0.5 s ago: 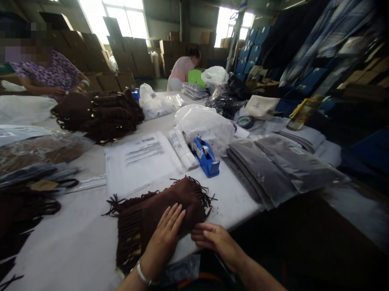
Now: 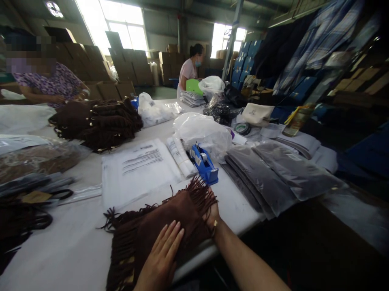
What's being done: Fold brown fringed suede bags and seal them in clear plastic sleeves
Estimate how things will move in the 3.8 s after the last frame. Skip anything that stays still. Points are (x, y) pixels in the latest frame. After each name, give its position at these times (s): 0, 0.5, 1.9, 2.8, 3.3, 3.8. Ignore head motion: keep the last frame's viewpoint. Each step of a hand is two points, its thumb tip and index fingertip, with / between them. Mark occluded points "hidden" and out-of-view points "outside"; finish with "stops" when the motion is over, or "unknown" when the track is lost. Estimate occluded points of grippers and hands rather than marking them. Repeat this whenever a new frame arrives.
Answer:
brown fringed suede bag: (159, 234) (147, 245) (149, 226) (151, 232) (152, 230) (153, 228)
left hand: (166, 256)/(183, 233) (170, 277)/(182, 261) (136, 253)/(149, 218) (136, 200)/(138, 193) (140, 199)/(135, 199) (138, 191)/(132, 196)
right hand: (193, 191)/(183, 196) (177, 230)/(166, 227) (160, 234)/(149, 228) (150, 249)/(136, 247) unknown

